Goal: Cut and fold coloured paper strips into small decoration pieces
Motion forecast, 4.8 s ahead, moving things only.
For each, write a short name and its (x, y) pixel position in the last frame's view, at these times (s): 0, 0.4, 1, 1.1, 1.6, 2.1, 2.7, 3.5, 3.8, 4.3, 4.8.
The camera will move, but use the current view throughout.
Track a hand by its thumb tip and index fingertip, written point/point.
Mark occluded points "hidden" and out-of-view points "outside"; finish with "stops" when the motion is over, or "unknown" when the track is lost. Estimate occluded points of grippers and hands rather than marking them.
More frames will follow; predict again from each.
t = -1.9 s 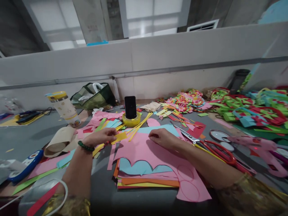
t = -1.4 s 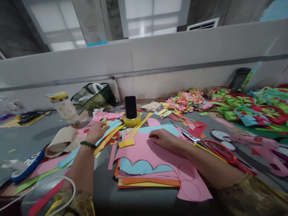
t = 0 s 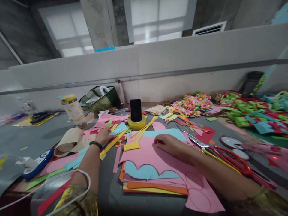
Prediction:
bunch of light blue paper strips: (112, 133) (112, 133) (104, 136) (104, 135) (107, 127) (171, 125) (158, 135) (165, 138) (165, 137) (166, 135) (169, 132)
left hand: (115, 136)/(111, 132) (114, 136)/(111, 134) (107, 130)/(107, 132) (107, 129)/(106, 132) (114, 122)/(113, 125) (162, 130)/(159, 132) (159, 128)/(161, 136) (165, 131)/(169, 137) (167, 131)/(171, 138) (165, 131)/(165, 138) (165, 131)/(164, 139)
right hand: (158, 144)/(155, 145) (158, 144)/(155, 144) (158, 144)/(155, 145) (158, 144)/(155, 144) (158, 137)/(157, 140) (166, 124)/(171, 118) (163, 126)/(168, 120) (162, 128)/(161, 127) (165, 125)/(165, 127) (170, 122)/(169, 123) (173, 119)/(172, 114)

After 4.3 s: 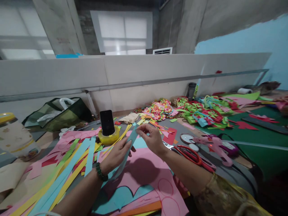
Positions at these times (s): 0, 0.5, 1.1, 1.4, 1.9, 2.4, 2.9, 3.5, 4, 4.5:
bunch of light blue paper strips: (126, 152) (128, 148) (123, 161) (119, 163) (119, 163) (119, 165) (123, 152) (136, 162) (126, 167) (128, 167)
left hand: (133, 141)/(135, 148) (133, 141)/(134, 149) (136, 144)/(139, 143) (132, 141)/(133, 147) (132, 139)/(134, 144) (134, 141)/(136, 148) (132, 145)/(133, 152) (128, 143)/(136, 136) (136, 142)/(140, 152) (137, 143)/(142, 153)
right hand: (137, 130)/(137, 131) (140, 127)/(139, 122) (132, 139)/(129, 135) (133, 138)/(131, 131) (134, 137)/(130, 133) (132, 140)/(131, 132) (147, 118)/(149, 114) (144, 125)/(144, 122) (139, 130)/(139, 123) (138, 129)/(135, 124)

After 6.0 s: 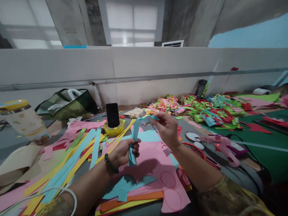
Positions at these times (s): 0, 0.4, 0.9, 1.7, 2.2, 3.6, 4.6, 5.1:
bunch of light blue paper strips: (135, 134) (132, 136) (130, 138) (128, 137) (124, 135) (134, 146) (138, 138) (140, 136)
left hand: (137, 143)/(139, 141) (127, 123)/(133, 136) (136, 132)/(136, 136) (135, 131)/(133, 135) (129, 126)/(129, 131) (141, 138)/(143, 150) (137, 140)/(139, 149) (137, 139)/(137, 149)
right hand: (151, 120)/(153, 118) (139, 141)/(134, 143) (135, 148)/(130, 151) (132, 152)/(133, 156) (127, 161)/(128, 155) (137, 134)/(138, 127) (142, 129)/(142, 127) (143, 125)/(144, 128)

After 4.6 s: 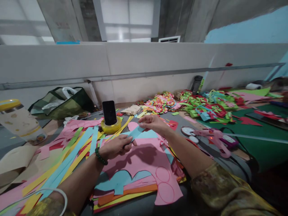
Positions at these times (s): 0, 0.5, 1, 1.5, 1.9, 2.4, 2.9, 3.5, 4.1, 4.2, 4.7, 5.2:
bunch of light blue paper strips: (135, 134) (137, 132) (125, 132) (120, 131) (122, 134) (123, 136) (130, 143) (120, 132) (123, 140) (123, 141) (119, 151) (118, 155)
scissors with red and yellow handles: hidden hidden (172, 141) (181, 133) (159, 150) (158, 154) (166, 142) (160, 144) stops
left hand: (134, 136)/(136, 145) (134, 135)/(134, 145) (124, 136)/(126, 143) (119, 133)/(123, 141) (119, 134)/(125, 143) (120, 136)/(128, 147) (126, 142)/(133, 155) (120, 135)/(125, 140) (126, 139)/(130, 143) (126, 140)/(130, 144) (120, 134)/(129, 152) (123, 139)/(129, 153)
right hand: (138, 126)/(138, 123) (140, 121)/(141, 124) (181, 148)/(174, 140) (206, 139)/(170, 137) (178, 148)/(153, 165) (175, 148)/(150, 168) (181, 138)/(164, 155) (158, 142)/(158, 139) (125, 135)/(128, 134) (126, 135)/(128, 134) (127, 144)/(124, 146) (126, 150)/(123, 151)

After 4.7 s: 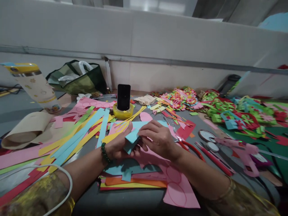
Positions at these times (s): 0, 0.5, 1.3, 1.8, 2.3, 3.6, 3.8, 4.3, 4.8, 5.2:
bunch of light blue paper strips: (132, 140) (131, 144) (133, 140) (137, 136) (138, 137) (141, 138) (141, 135) (133, 129) (132, 127) (130, 126)
scissors with red and yellow handles: (181, 144) (181, 144) (181, 144) (181, 144) (181, 144) (181, 144) (181, 144) (181, 143) (224, 151) (183, 168)
left hand: (135, 123)/(144, 144) (138, 128)/(143, 145) (140, 128)/(142, 142) (135, 128)/(143, 141) (141, 135)/(140, 146) (146, 139)/(143, 150) (143, 135)/(143, 146) (136, 127)/(139, 134) (135, 125)/(140, 132) (133, 124)/(142, 128)
right hand: (143, 136)/(138, 136) (141, 141)/(137, 142) (139, 135)/(138, 131) (142, 135)/(142, 131) (140, 131)/(140, 133) (140, 134)/(140, 130) (150, 134)/(147, 124) (193, 158)/(186, 143) (243, 175)/(185, 146) (232, 174)/(172, 184)

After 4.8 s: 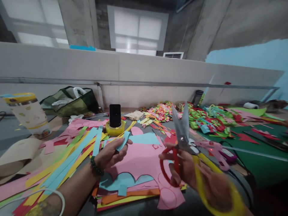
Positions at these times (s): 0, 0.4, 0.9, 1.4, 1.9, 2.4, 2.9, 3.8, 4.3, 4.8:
bunch of light blue paper strips: (124, 140) (122, 140) (124, 142) (128, 148) (118, 139) (99, 127) (97, 136) (95, 148) stops
scissors with red and yellow handles: (185, 146) (163, 165) (157, 165) (157, 168) (189, 144) (178, 151) (177, 150) (177, 147) (177, 147) hidden
left hand: (126, 138)/(131, 143) (123, 137)/(131, 140) (125, 138)/(129, 148) (130, 145)/(137, 155) (120, 136)/(126, 145) (102, 132)/(104, 135) unknown
right hand: (195, 160)/(165, 149) (190, 161)/(158, 181) (181, 159)/(157, 183) (178, 161)/(152, 182) (189, 148)/(187, 147) (181, 155)/(183, 153) (143, 129)/(142, 127) (141, 136)/(139, 138) (142, 135)/(140, 138) (156, 118)/(153, 119)

